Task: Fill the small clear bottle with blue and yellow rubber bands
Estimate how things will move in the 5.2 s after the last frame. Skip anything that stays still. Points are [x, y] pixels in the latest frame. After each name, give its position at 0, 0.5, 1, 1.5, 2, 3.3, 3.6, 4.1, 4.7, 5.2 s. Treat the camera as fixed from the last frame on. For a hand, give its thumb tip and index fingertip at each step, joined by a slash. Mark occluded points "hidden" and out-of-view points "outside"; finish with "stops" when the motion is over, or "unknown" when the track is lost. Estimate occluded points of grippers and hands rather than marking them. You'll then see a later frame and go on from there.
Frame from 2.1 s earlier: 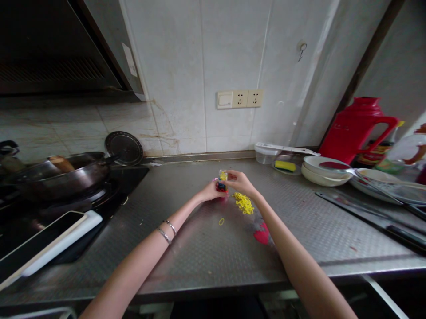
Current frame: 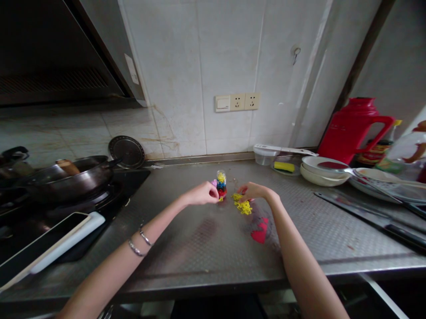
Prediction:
single yellow rubber band: [220, 199] [222, 171] hidden hidden hidden hidden hidden hidden hidden hidden
bunch of yellow rubber bands: [238, 198] [237, 199] [236, 199] [236, 197] [235, 189] [220, 170] [220, 173] [220, 173] hidden hidden
left hand: [217, 201]/[218, 203] [220, 171]/[222, 172] [225, 174]/[224, 162] [228, 188]/[222, 172] [226, 190]/[223, 188] stops
right hand: [241, 203]/[237, 196] [241, 203]/[237, 198] [241, 202]/[238, 198] [241, 199]/[238, 196] [237, 191]/[236, 191] [219, 173]/[219, 172] [221, 171]/[219, 169] [220, 170]/[221, 171] [214, 166]/[219, 175] [210, 167]/[219, 178]

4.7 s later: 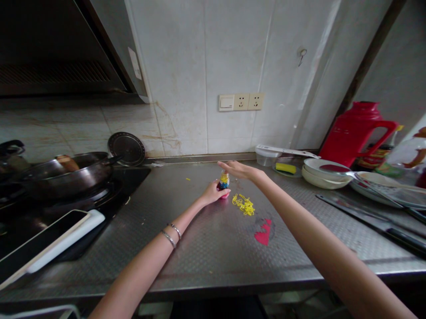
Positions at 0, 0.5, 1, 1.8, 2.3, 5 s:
right hand: [219, 166]/[223, 175] [215, 167]/[223, 178] [238, 179]/[237, 178] [253, 212]/[245, 209] [250, 203]/[244, 201] unknown

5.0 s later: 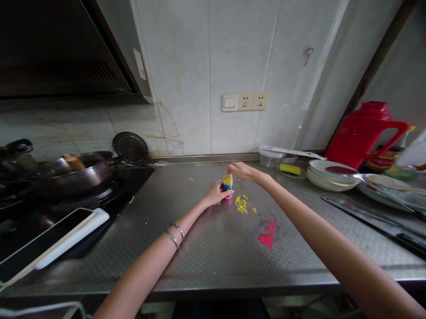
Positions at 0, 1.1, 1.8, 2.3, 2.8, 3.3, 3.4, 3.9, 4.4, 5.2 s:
single yellow rubber band: [191, 179] [191, 179] [191, 179] hidden hidden hidden hidden [195, 181] [218, 162] [232, 170]
single yellow rubber band: [218, 204] [218, 204] [219, 204] [219, 183] [230, 170] hidden hidden hidden hidden hidden
left hand: [233, 192]/[229, 188] [233, 194]/[230, 185] [218, 204]/[218, 201] [221, 183]/[220, 185] [230, 167]/[230, 168] [193, 179]/[197, 179] [192, 179]/[196, 180] [192, 179]/[194, 181] [216, 165]/[217, 165] [231, 170]/[232, 171]

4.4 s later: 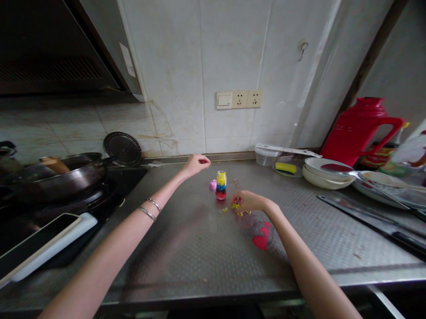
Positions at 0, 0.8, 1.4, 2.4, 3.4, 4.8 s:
bunch of yellow rubber bands: [236, 205] [235, 207] [236, 206] [237, 186] [220, 176] [220, 178]
single yellow rubber band: [210, 163] [223, 171] hidden hidden hidden hidden
left hand: [208, 165]/[210, 165] [223, 171]/[224, 171] [225, 181]/[223, 166] [227, 190]/[224, 185] stops
right hand: [238, 212]/[232, 206] [241, 211]/[236, 208] [241, 210]/[236, 209] [237, 185]/[234, 185] [221, 174]/[220, 173] [217, 162]/[219, 173]

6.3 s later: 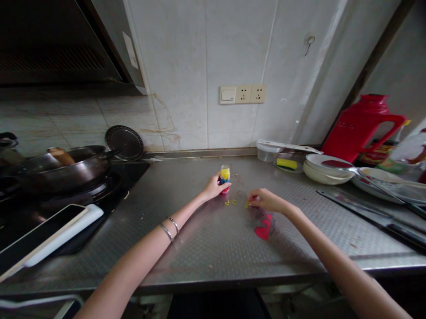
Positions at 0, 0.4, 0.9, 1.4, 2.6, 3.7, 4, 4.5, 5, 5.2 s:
small clear bottle: [225, 180] [225, 180] [224, 180] [224, 181] [225, 180] [225, 180] [224, 180] [224, 180] [209, 166] [205, 166]
small clump of yellow rubber bands: [248, 205] [246, 191] [225, 169] [224, 171] hidden hidden hidden hidden hidden hidden
pair of yellow rubber bands: [230, 202] [230, 202] [230, 202] [230, 202] [229, 201] [228, 166] [225, 168] hidden hidden hidden
left hand: [230, 184]/[227, 179] [231, 184]/[228, 179] [230, 184]/[227, 179] [230, 184]/[228, 178] [231, 184]/[228, 179] [230, 184]/[227, 179] [230, 184]/[227, 179] [230, 184]/[228, 178] [215, 168]/[213, 164] [210, 168]/[208, 164]
right hand: [251, 204]/[249, 205] [249, 189]/[247, 193] [228, 165]/[225, 167] [226, 165]/[224, 167] [234, 200]/[227, 199] [233, 166]/[229, 165] [228, 165]/[223, 165] [232, 167]/[227, 166] [222, 180]/[220, 174] [217, 182]/[215, 172]

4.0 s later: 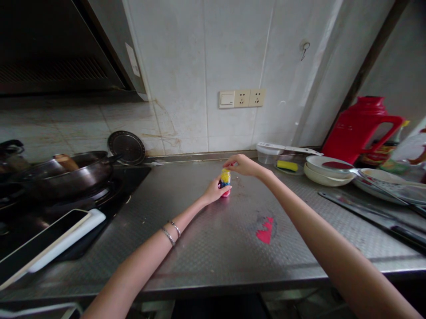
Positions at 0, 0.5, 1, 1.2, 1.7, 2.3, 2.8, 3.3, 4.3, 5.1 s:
small clear bottle: [225, 183] [225, 184] [209, 169] [205, 170] [207, 175] [215, 181] stops
pink bottle cap: hidden hidden [217, 182] [217, 182] [223, 169] [217, 164] [215, 165] [214, 166] [214, 168] [215, 169]
left hand: [231, 187]/[228, 183] [231, 187]/[228, 182] [215, 172]/[213, 167] [211, 172]/[209, 168] [213, 178]/[211, 173] [220, 184]/[219, 180] stops
right hand: [228, 168]/[223, 169] [232, 171]/[228, 170] [223, 183]/[220, 177] [218, 185]/[216, 175] [220, 172]/[220, 167] [218, 167]/[214, 162] [218, 167]/[210, 163] [218, 168]/[210, 165] [212, 156]/[212, 162] [226, 160]/[218, 160]

